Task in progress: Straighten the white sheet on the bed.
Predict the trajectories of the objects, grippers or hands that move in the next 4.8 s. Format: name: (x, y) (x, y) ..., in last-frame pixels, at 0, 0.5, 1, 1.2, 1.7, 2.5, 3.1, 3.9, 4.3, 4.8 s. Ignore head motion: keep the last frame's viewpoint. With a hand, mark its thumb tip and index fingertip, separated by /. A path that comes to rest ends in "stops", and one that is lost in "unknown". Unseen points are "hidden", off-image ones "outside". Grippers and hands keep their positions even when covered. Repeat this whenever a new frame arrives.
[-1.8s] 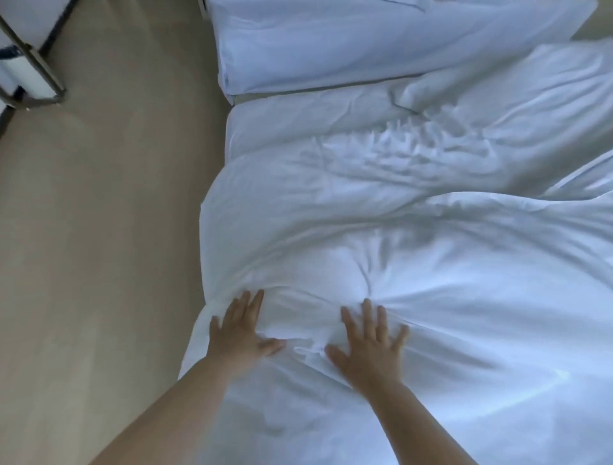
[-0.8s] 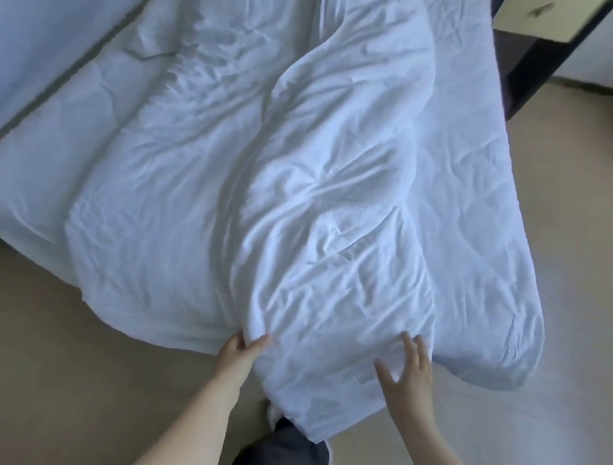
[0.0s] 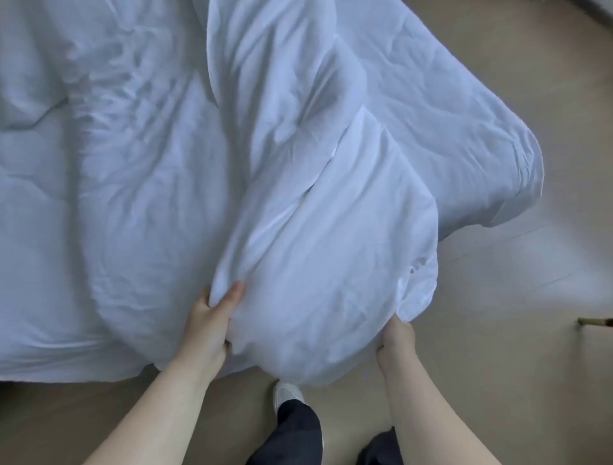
white quilt: (259, 163) (278, 237) (240, 155) (230, 115) (169, 35) (197, 121) (295, 196) (326, 248) (361, 256) (333, 248)
left hand: (242, 272)/(240, 276) (237, 335)/(230, 328) (245, 242)/(249, 244) (235, 151)/(250, 159) (108, 22)/(98, 13) (147, 194)/(146, 198) (307, 235)/(295, 206) (331, 217)/(328, 188) (409, 338)/(438, 297) (369, 304)/(360, 308)
right hand: (369, 295)/(373, 303) (402, 417)/(401, 424) (360, 307)/(378, 282) (270, 225)/(300, 194) (255, 163)/(284, 151) (262, 263)/(282, 249) (393, 326)/(409, 327) (385, 287)/(379, 279) (402, 329)/(402, 345) (403, 303)/(383, 318)

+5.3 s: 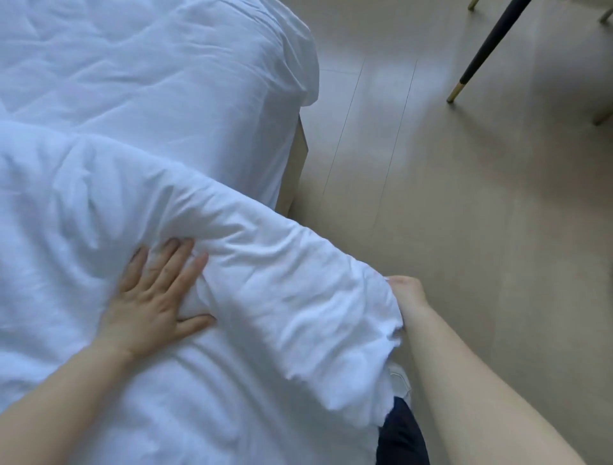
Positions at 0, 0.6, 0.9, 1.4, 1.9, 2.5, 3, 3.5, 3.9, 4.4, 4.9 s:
white quilt: (163, 249) (20, 286) outside outside outside outside outside outside hidden hidden hidden
left hand: (221, 303)/(212, 236) (90, 331)/(37, 314) outside outside outside outside outside outside unknown
right hand: (373, 293)/(378, 294) (174, 352)/(186, 324) outside/(96, 424) outside outside outside outside outside unknown

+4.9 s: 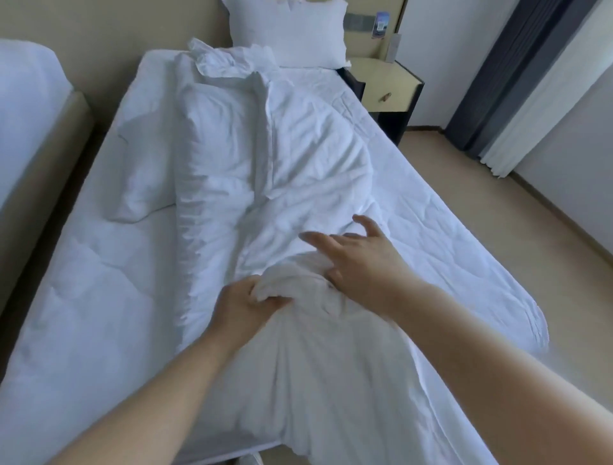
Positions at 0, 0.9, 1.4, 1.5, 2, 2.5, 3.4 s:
white quilt: (278, 221) (300, 166) (290, 169) (284, 178) (280, 186) (284, 187) (269, 156)
left hand: (294, 291)/(275, 302) (294, 209)/(262, 208) (230, 149)/(210, 161) (230, 181)/(214, 183) (194, 237)/(161, 252) (154, 229)/(143, 246) (174, 149)/(169, 155)
right hand: (338, 263)/(301, 233) (366, 202)/(343, 197) (340, 152)/(348, 160) (334, 182)/(344, 184) (356, 180)/(373, 179) (389, 184)/(397, 197) (354, 136)/(362, 150)

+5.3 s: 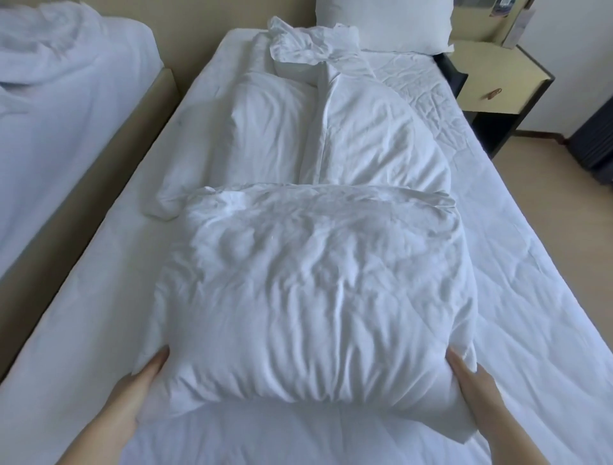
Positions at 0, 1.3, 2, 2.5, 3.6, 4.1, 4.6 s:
white quilt: (321, 221) (350, 283) (340, 245) (331, 186) (341, 246) (342, 279) (332, 257)
left hand: (172, 333)/(165, 338) (232, 350)/(202, 345) (238, 265)/(228, 260) (186, 128)/(184, 137) (189, 360)/(177, 367) (178, 411)/(129, 394) (318, 344)/(297, 341)
right hand: (441, 346)/(441, 358) (494, 353)/(491, 358) (447, 266)/(454, 268) (471, 142)/(471, 149) (499, 351)/(494, 372) (531, 397)/(572, 408) (473, 371)/(485, 339)

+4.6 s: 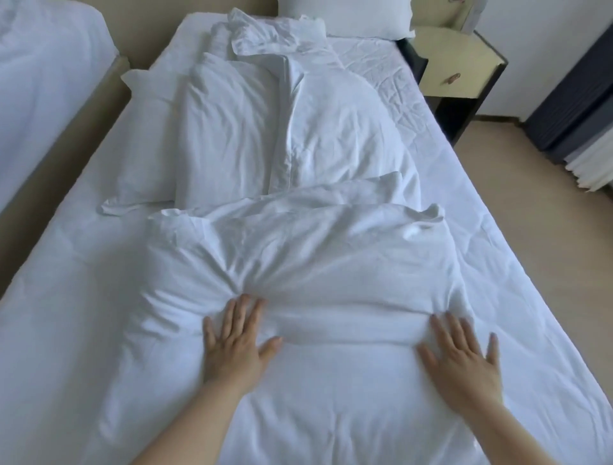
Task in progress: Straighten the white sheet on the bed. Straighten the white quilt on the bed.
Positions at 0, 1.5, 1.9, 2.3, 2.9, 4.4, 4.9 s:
white quilt: (292, 240) (426, 128) (426, 128) (426, 128) (426, 128) (286, 84) (313, 52)
left hand: (275, 323)/(258, 324) outside outside (598, 139)/outside (422, 76)/(428, 75) (328, 69)/(313, 68) (317, 4)/(309, 19)
right hand: (421, 336)/(434, 306) outside outside (601, 99)/(599, 99) (434, 60)/(430, 59) (308, 33)/(313, 43) (317, 3)/outside

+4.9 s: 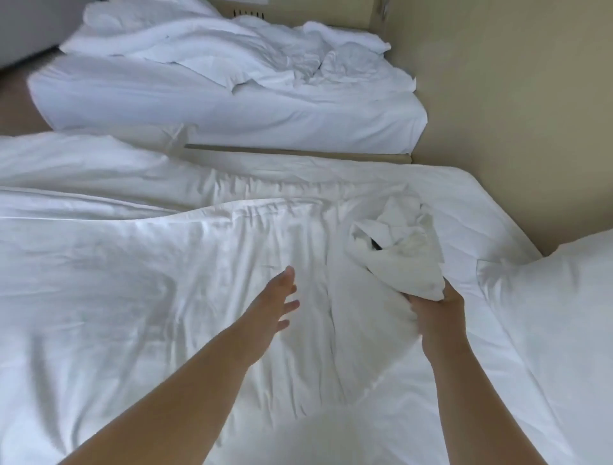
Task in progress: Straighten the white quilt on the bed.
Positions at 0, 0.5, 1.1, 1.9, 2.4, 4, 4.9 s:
white quilt: (182, 288) outside outside outside outside outside outside
left hand: (302, 268)/(301, 270) outside outside outside outside outside outside
right hand: (390, 287)/(406, 276) outside outside outside outside (80, 322)/(135, 312) outside

